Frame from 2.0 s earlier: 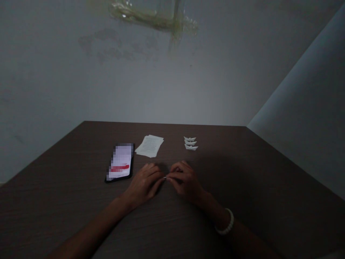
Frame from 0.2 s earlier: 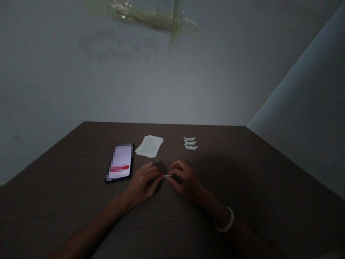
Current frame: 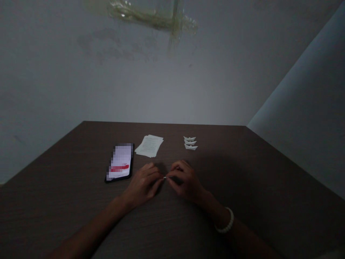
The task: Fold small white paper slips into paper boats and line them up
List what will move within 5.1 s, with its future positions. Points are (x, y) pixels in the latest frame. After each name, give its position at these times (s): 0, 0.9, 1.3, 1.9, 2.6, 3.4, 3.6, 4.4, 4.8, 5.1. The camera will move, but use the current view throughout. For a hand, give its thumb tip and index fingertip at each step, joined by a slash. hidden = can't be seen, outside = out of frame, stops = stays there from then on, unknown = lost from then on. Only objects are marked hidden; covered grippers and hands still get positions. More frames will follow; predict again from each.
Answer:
left hand: (162, 179)/(162, 183) (163, 180)/(161, 187) (163, 180)/(162, 186) (163, 182)/(166, 184) (163, 181)/(166, 183) (164, 180)/(168, 176) (163, 180)/(168, 180) (159, 178)/(164, 174) (161, 177)/(166, 172) (162, 176)/(167, 172)

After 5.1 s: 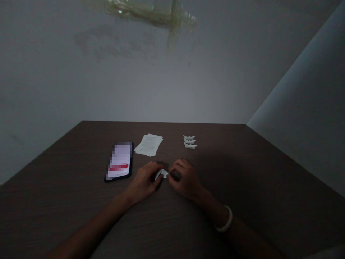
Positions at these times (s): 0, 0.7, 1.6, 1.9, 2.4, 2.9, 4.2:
left hand: (162, 174)/(166, 170) (162, 175)/(165, 172) (164, 176)/(167, 173) (165, 176)/(167, 175) (163, 175)/(164, 177) (163, 178)/(164, 179) (164, 178)/(163, 184)

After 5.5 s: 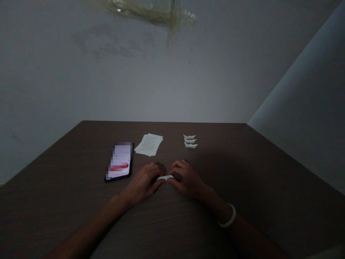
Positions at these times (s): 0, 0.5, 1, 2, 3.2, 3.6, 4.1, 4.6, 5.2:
left hand: (164, 179)/(162, 178) (163, 178)/(166, 179) (163, 178)/(164, 184) (162, 176)/(163, 181) (161, 178)/(164, 181) (160, 183)/(162, 182) (161, 181)/(163, 182) (161, 183)/(163, 184) (158, 189)/(167, 185)
right hand: (168, 180)/(169, 176) (169, 177)/(168, 179) (167, 178)/(167, 180) (167, 175)/(167, 177) (171, 175)/(169, 175) (172, 172)/(170, 173) (173, 176)/(168, 177) (175, 179)/(167, 179) (176, 178)/(166, 179)

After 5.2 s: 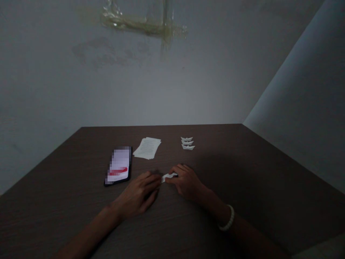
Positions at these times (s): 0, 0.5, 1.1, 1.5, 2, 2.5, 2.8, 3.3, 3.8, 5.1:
left hand: (156, 191)/(164, 187) (155, 193)/(164, 186) (154, 193)/(164, 186) (154, 193)/(163, 186) (154, 193)/(163, 186) (156, 198)/(164, 194) (160, 195)/(165, 194) (158, 195)/(166, 192) (160, 192)/(161, 190) (159, 172)/(161, 173)
right hand: (173, 181)/(164, 181) (173, 180)/(162, 179) (175, 182)/(166, 182) (175, 181)/(164, 179) (176, 178)/(168, 174) (176, 178)/(165, 172) (176, 179)/(162, 172) (177, 177)/(168, 172) (175, 177)/(172, 175) (171, 174)/(169, 171)

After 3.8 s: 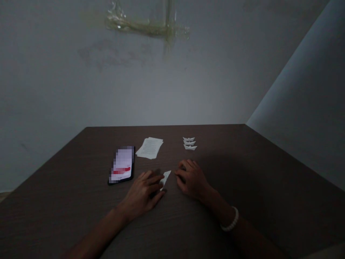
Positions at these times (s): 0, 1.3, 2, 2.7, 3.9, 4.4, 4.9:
folded white paper slip: (165, 179) (167, 173) (168, 175) (170, 177) (169, 176) (169, 172) (169, 170)
left hand: (163, 191)/(164, 190) (162, 172)/(164, 173) (164, 173)/(165, 175) (165, 176)/(168, 176) (165, 175)/(167, 179) (163, 173)/(166, 168) (160, 169)/(165, 170)

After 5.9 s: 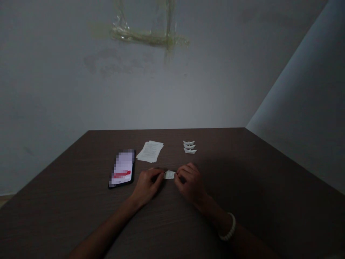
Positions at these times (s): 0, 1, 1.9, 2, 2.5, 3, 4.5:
left hand: (164, 173)/(167, 175) (162, 177)/(166, 176) (161, 178)/(167, 171) (163, 178)/(166, 174) (165, 176)/(167, 178) (166, 178)/(163, 186) (163, 175)/(166, 176)
right hand: (176, 174)/(178, 180) (175, 177)/(177, 182) (175, 174)/(176, 179) (175, 174)/(176, 179) (171, 178)/(172, 182) (173, 178)/(174, 183) (173, 181)/(168, 181)

